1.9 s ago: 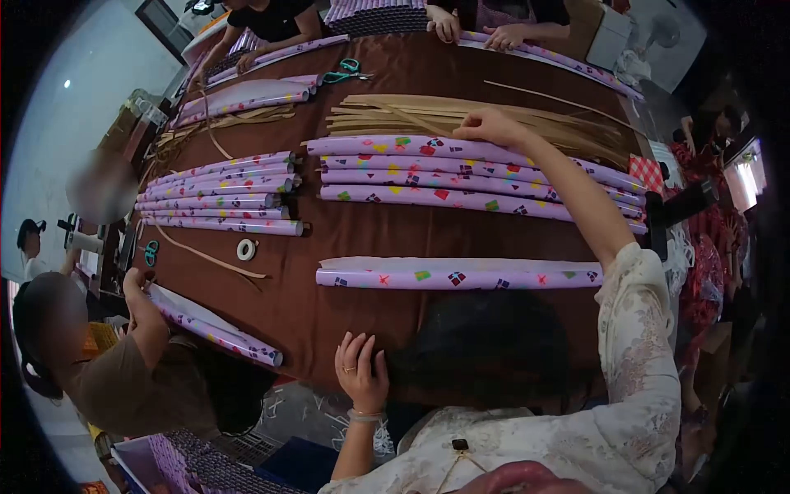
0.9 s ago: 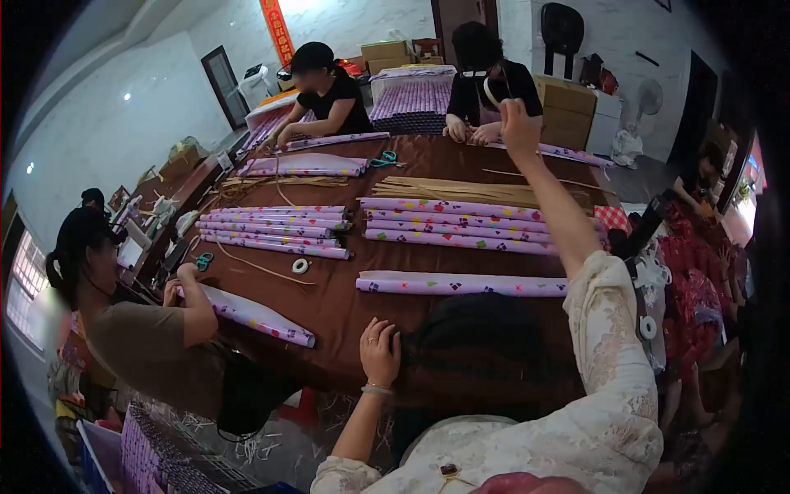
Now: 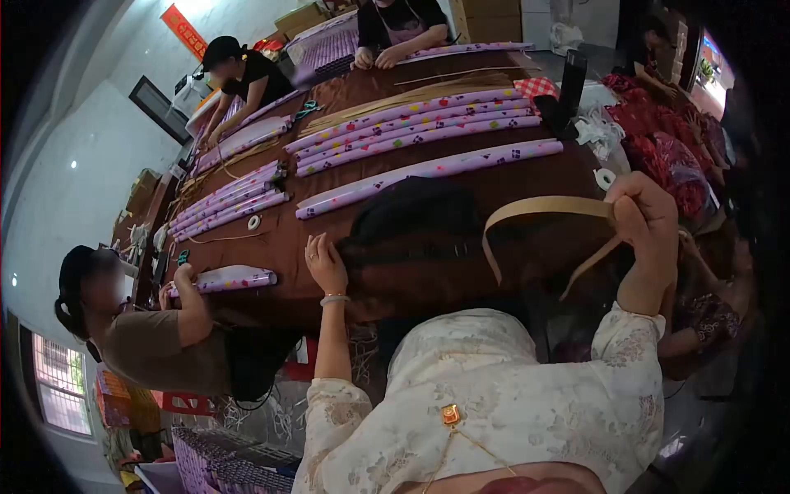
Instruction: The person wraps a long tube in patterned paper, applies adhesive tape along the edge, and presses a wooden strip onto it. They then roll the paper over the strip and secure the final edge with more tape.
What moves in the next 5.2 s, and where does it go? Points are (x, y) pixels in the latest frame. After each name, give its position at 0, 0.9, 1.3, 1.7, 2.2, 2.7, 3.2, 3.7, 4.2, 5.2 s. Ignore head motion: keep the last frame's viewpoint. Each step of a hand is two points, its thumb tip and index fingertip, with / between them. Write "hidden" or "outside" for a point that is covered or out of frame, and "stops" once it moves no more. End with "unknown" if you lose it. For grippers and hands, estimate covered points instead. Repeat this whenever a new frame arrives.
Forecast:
thin tan wooden strip: (614, 212) (508, 250) (426, 222) (383, 163) (376, 174) (376, 178) (378, 181) stops
left hand: (330, 243)/(325, 235) (385, 274)/(383, 272) (330, 240)/(328, 238) (293, 195)/(292, 200) (296, 208)/(296, 212) (301, 207)/(298, 209) stops
right hand: (617, 198)/(606, 206) (525, 240)/(525, 243) (510, 210)/(513, 214) (456, 143)/(464, 150) (450, 145)/(455, 153) (458, 149)/(468, 153) (455, 151)/(465, 156) stops

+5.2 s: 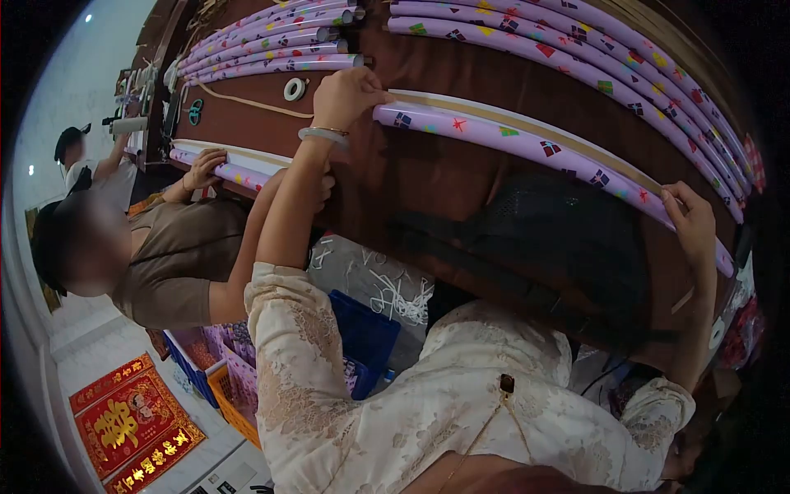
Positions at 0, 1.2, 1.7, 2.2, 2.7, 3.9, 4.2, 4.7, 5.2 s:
thin tan wooden strip: (553, 135) (606, 165) (603, 160) (604, 160) (606, 163) (634, 181) (597, 157) stops
left hand: (390, 98)/(373, 90) (388, 100)/(372, 92) (385, 99)/(373, 92) (384, 99)/(373, 91) (381, 99)/(369, 91) (372, 97)/(360, 89) (383, 98)/(368, 88) (382, 99)/(368, 88) (385, 87)/(374, 68)
right hand: (667, 191)/(666, 196) (692, 219)/(690, 213) (692, 217)/(690, 213) (689, 220)/(686, 217) (691, 220)/(686, 218) (689, 217)/(686, 219) (678, 204)/(684, 212) stops

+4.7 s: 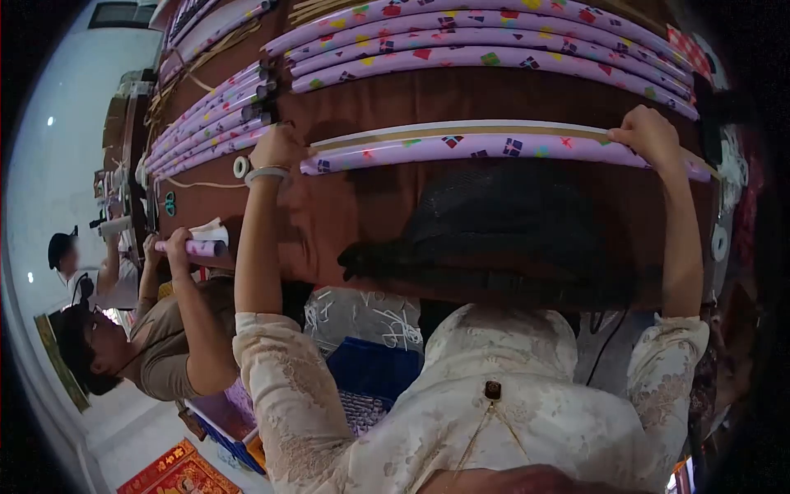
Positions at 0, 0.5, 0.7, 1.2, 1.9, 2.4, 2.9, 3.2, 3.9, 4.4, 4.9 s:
left hand: (310, 153)/(296, 148) (308, 143)/(293, 130) (310, 136)/(311, 128) (316, 147)/(316, 134) (393, 138)/(324, 102) (392, 139)/(331, 113) (347, 145)/(311, 106) (315, 148)/(278, 123) (453, 129)/(439, 85) (413, 132)/(387, 91) (432, 126)/(412, 81)

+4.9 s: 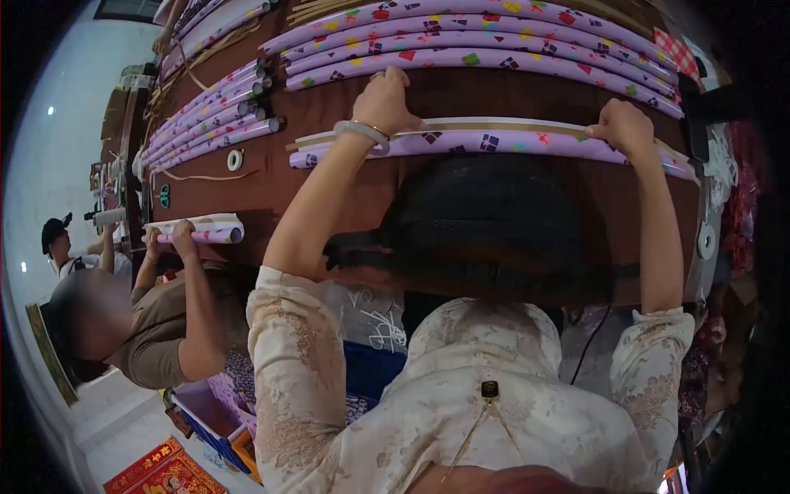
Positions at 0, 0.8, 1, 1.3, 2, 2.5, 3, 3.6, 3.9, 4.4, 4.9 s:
thin tan wooden strip: (490, 126) (499, 122) (475, 120) (467, 121) (486, 123) (486, 125) (487, 123) (511, 123) (525, 123) (551, 123) (544, 126)
left hand: (417, 124)/(399, 81) (493, 144)/(492, 126) (453, 143)/(446, 126) (447, 145)/(438, 132) (435, 156)/(431, 133) (433, 152)/(430, 133) (429, 152)/(427, 134) (426, 156)/(430, 128) (427, 157)/(437, 127) stops
right hand: (593, 134)/(609, 135) (590, 130)/(607, 127) (593, 127)/(610, 125) (592, 126)/(612, 127) (587, 133)/(603, 133) (592, 133)/(603, 133) (609, 141)/(607, 134) (676, 162)/(676, 162) stops

